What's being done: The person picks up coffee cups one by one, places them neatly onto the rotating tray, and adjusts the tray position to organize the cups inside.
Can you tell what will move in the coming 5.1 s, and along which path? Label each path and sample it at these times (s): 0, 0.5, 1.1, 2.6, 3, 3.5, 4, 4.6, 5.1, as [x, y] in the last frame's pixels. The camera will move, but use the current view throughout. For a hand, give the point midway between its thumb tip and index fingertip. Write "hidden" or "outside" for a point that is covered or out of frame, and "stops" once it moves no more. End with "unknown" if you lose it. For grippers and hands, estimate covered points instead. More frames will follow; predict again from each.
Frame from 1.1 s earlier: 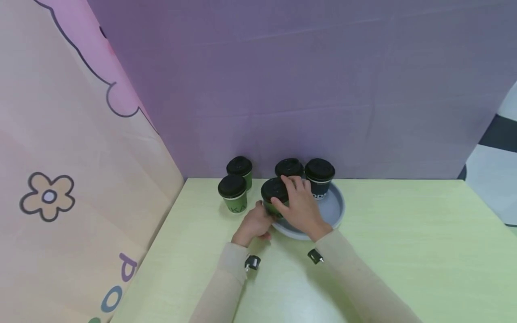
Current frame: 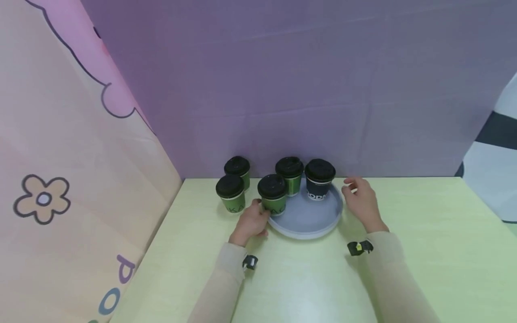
black coffee cup with white lettering: [319, 179] [321, 180] [321, 180] [325, 185] [325, 185] [325, 185] [326, 187] [326, 189] [325, 191]
green coffee cup with black lid: [289, 175] [292, 174] [292, 174] [299, 173] [299, 173] [298, 173] [301, 173] stops
green coffee cup with black lid: [273, 194] [272, 192] [271, 190] [274, 185] [274, 184] [274, 184] [274, 182] stops
green coffee cup with black lid: [231, 193] [231, 193] [231, 193] [236, 194] [235, 195] [235, 194] [236, 192] [238, 192] [240, 187]
left hand: [266, 204] [263, 204] [250, 184] [238, 186] [238, 185] [238, 186] [238, 186] [240, 184] [241, 179]
right hand: [346, 183] [342, 191] [340, 196] [339, 206] [341, 202] [340, 201] [340, 202] [339, 203] [337, 207]

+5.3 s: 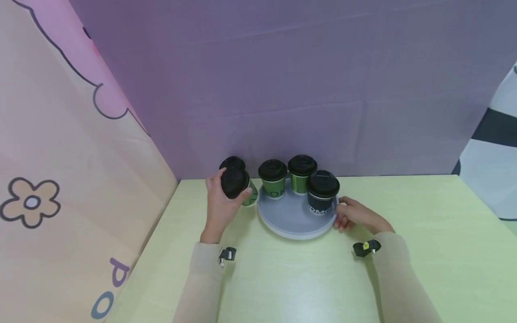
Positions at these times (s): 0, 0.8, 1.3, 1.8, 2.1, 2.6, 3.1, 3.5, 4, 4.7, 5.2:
black coffee cup with white lettering: [322, 191] [321, 191] [321, 194] [320, 195] [320, 195] [321, 196] [320, 195] [319, 197] [318, 199] [315, 200] [313, 202]
green coffee cup with black lid: [302, 173] [302, 173] [304, 174] [305, 174] [306, 174] [305, 174] [305, 173] [307, 173] [309, 174] [312, 174] [314, 175]
green coffee cup with black lid: [273, 179] [274, 178] [274, 176] [276, 176] [277, 175] [276, 173] [276, 172] [278, 170] [280, 171] [283, 170] [287, 170]
green coffee cup with black lid: [238, 187] [250, 189] [254, 189] [261, 193] [265, 195] [269, 195] [272, 196] [270, 193] [268, 190] [267, 188] [267, 185]
left hand: [239, 178] [251, 181] [255, 181] [262, 186] [266, 189] [272, 190] [276, 189] [273, 188] [268, 184] [265, 184] [260, 184]

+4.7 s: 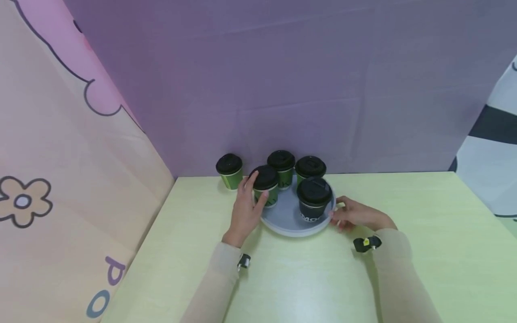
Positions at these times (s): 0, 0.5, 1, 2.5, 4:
left hand: [263, 182] [258, 182] [243, 185] [235, 161] [231, 170]
right hand: [331, 209] [330, 210] [333, 198] [333, 204] [332, 204]

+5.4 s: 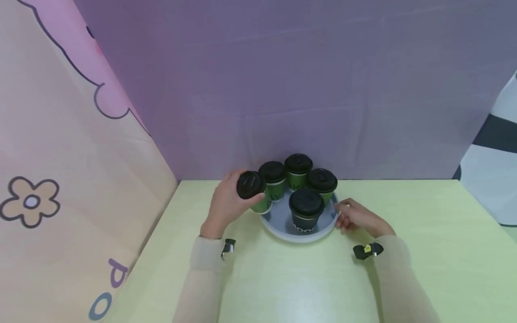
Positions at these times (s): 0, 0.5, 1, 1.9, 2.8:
green coffee cup with black lid: [254, 191] [261, 194] [265, 195] [274, 201] [273, 201]
left hand: [256, 183] [264, 185] [269, 188] [278, 192] [277, 191]

